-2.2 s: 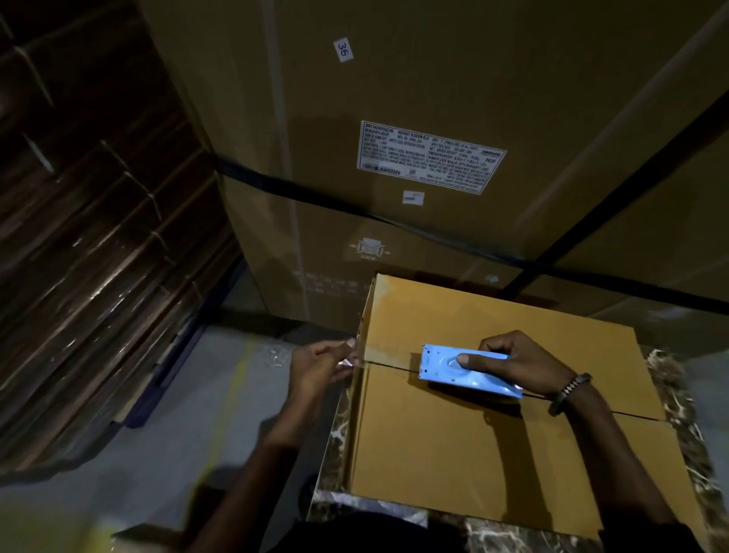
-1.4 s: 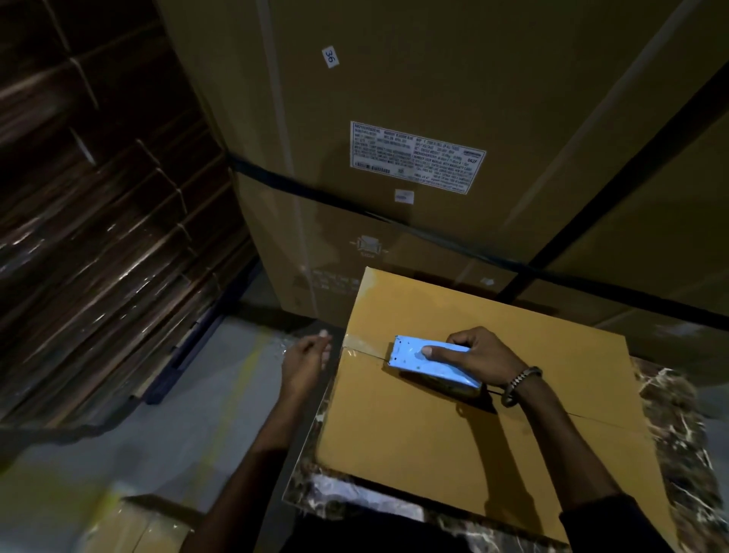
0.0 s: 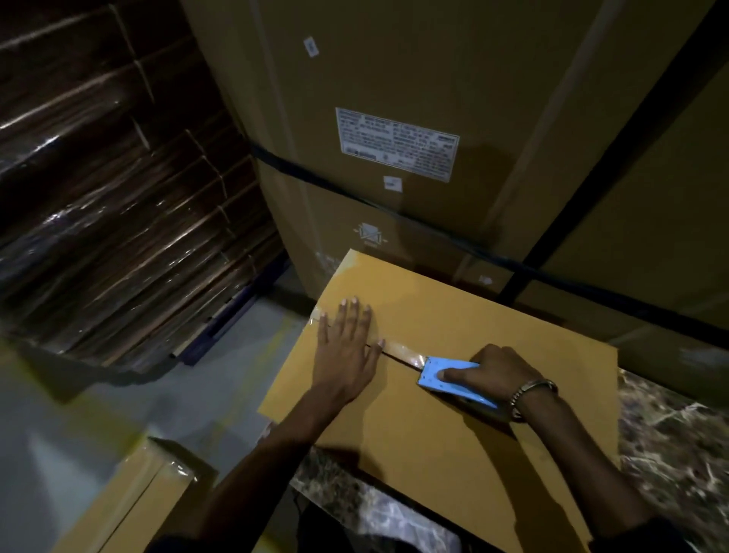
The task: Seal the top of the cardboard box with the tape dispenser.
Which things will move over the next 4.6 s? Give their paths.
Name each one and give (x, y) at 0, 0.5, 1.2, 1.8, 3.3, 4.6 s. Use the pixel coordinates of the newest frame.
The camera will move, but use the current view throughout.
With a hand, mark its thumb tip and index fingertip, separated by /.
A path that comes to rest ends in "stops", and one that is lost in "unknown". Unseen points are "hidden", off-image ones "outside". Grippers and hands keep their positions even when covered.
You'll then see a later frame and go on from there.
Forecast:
blue tape dispenser: (461, 383) (493, 393) (563, 423) (675, 469) (668, 482) (670, 487)
left hand: (377, 338)/(361, 305) (380, 343)/(364, 315) (331, 312)/(321, 325) (332, 309)/(321, 324) (341, 317)/(311, 302) (637, 528)/(625, 451)
right hand: (438, 370)/(472, 387) (465, 377)/(500, 392) (525, 407)/(565, 429) (630, 446)/(673, 478) (641, 455)/(678, 497) (672, 449)/(670, 444)

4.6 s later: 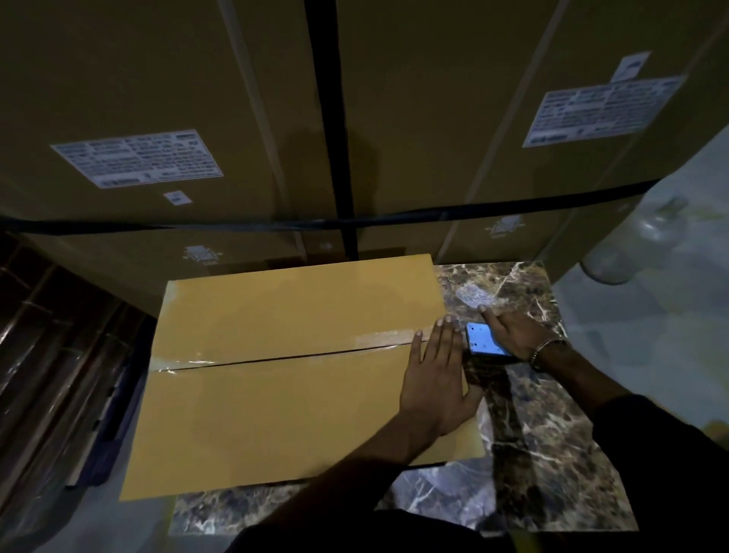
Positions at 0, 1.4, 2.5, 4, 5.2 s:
blue tape dispenser: (490, 340) (479, 359) (504, 382) stops
left hand: (479, 383)/(456, 331) (463, 379)/(431, 325) (422, 396)/(415, 353) (251, 371)/(223, 349) (198, 348)/(150, 351)
right hand: (487, 310)/(492, 305) (487, 335)/(499, 358) (436, 358)/(444, 332) (320, 373)/(369, 346) (426, 372)/(444, 351)

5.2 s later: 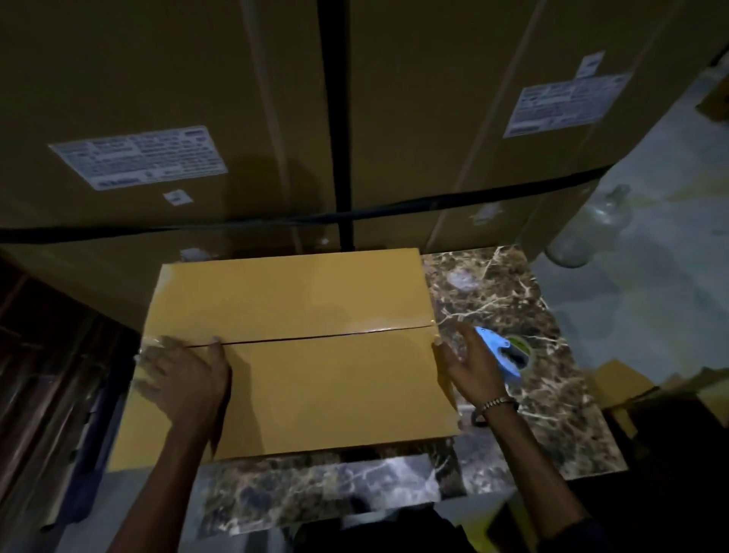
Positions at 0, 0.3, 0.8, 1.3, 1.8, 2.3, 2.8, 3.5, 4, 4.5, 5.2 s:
yellow-brown cardboard box: (290, 345) (290, 345) (290, 345) (294, 399) (301, 347) stops
blue tape dispenser: (502, 352) (496, 346) (494, 349) (474, 323) (443, 335) (420, 328) (402, 310) (383, 286) (381, 282) (395, 295) (410, 315)
left hand: (215, 342)/(162, 350) (415, 362)/(388, 328) (455, 379)/(395, 336) (419, 342)/(403, 331) (405, 307)/(410, 308) (378, 308)/(388, 302) (337, 265)/(342, 265) (352, 249)/(351, 247) (358, 245)/(356, 259) (360, 251)/(349, 270) (384, 291)/(388, 284)
right hand: (438, 343)/(451, 324) (480, 357)/(491, 350) (491, 370)/(499, 362) (483, 319)/(473, 311) (458, 331)/(443, 320) (434, 323)/(420, 314) (408, 295)/(411, 310) (384, 274)/(388, 292) (383, 272)/(394, 293) (393, 273)/(409, 303) (410, 298)/(430, 323)

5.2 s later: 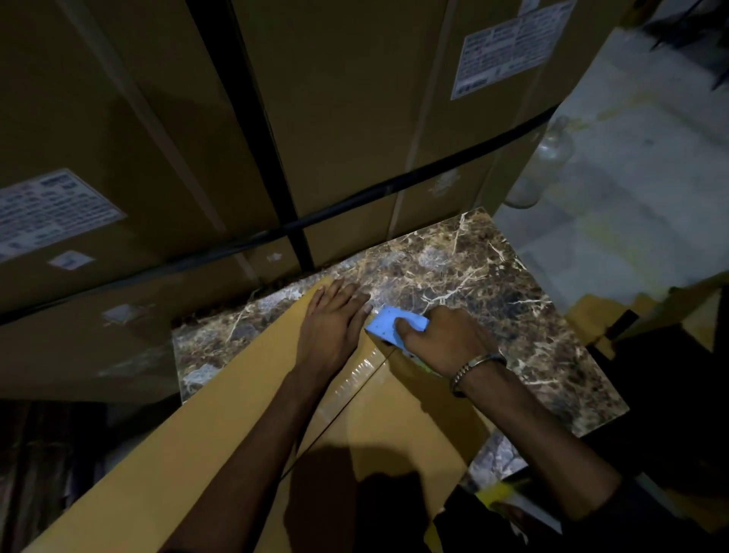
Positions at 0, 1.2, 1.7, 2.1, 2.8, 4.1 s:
yellow-brown cardboard box: (296, 450) (285, 488) (278, 504) (270, 487) stops
blue tape dispenser: (399, 330) (511, 410) (515, 415) (574, 463) (545, 446) (570, 435)
left hand: (363, 307)/(364, 295) (407, 344)/(413, 338) (448, 379)/(453, 371) (447, 378)/(453, 370) (493, 404)/(475, 383) (496, 410)/(482, 388)
right hand: (397, 316)/(424, 334) (510, 400)/(551, 429) (526, 413)/(541, 433) (569, 443)/(623, 483) (562, 446)/(569, 463) (578, 440)/(596, 452)

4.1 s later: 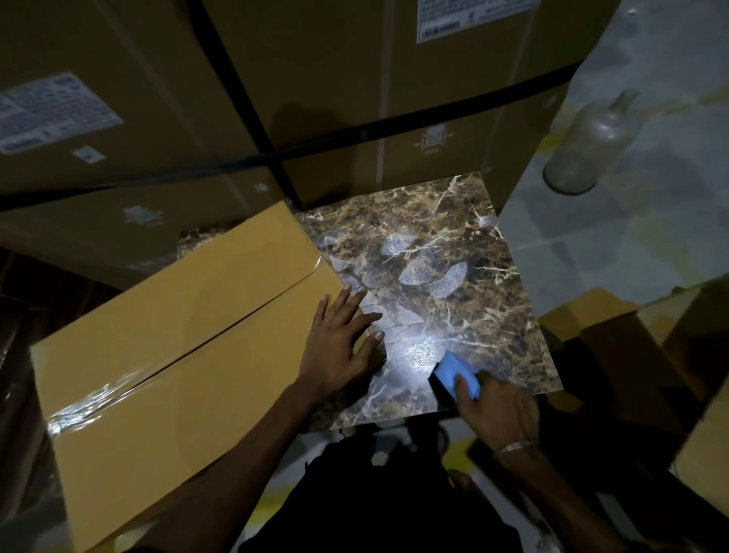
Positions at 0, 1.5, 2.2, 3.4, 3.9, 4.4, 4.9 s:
blue tape dispenser: (458, 377) (464, 356) stops
left hand: (377, 330)/(379, 314) (331, 342)/(312, 318) (379, 350)/(356, 308) (297, 306)/(275, 275) (285, 284)/(263, 257) (289, 286)/(262, 256) (277, 286)/(253, 259)
right hand: (459, 381)/(480, 399) (382, 305)/(356, 307) (388, 347)/(386, 342) (316, 273)/(321, 247) (285, 229)/(295, 211) (258, 207)/(268, 184) (257, 197)/(278, 199)

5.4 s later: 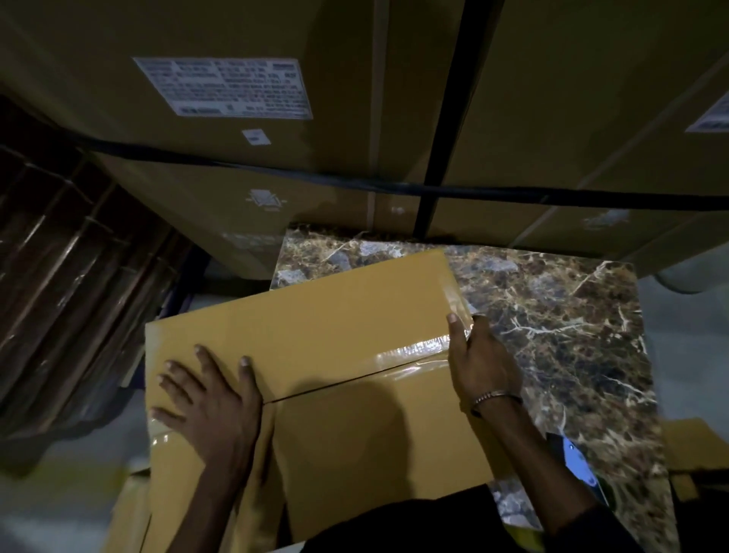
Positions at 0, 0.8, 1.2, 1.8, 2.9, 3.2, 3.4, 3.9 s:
yellow-brown cardboard box: (325, 393) (440, 324) (446, 325) stops
blue tape dispenser: (581, 468) (581, 468) (571, 486) (566, 461) (396, 405) (384, 400) (381, 397) (360, 387)
left hand: (241, 364)/(194, 353) (388, 336)/(362, 305) (532, 430)/(503, 379) (536, 428)/(504, 376) (337, 374)/(351, 383) (325, 366)/(335, 373) (319, 369)/(322, 368) (300, 357)/(305, 357)
right hand: (457, 317)/(471, 324) (599, 288)/(622, 284) (597, 471)/(612, 472) (567, 501)/(577, 512) (400, 430)/(391, 416) (380, 416)/(381, 411) (368, 413)/(373, 400) (343, 399)/(346, 391)

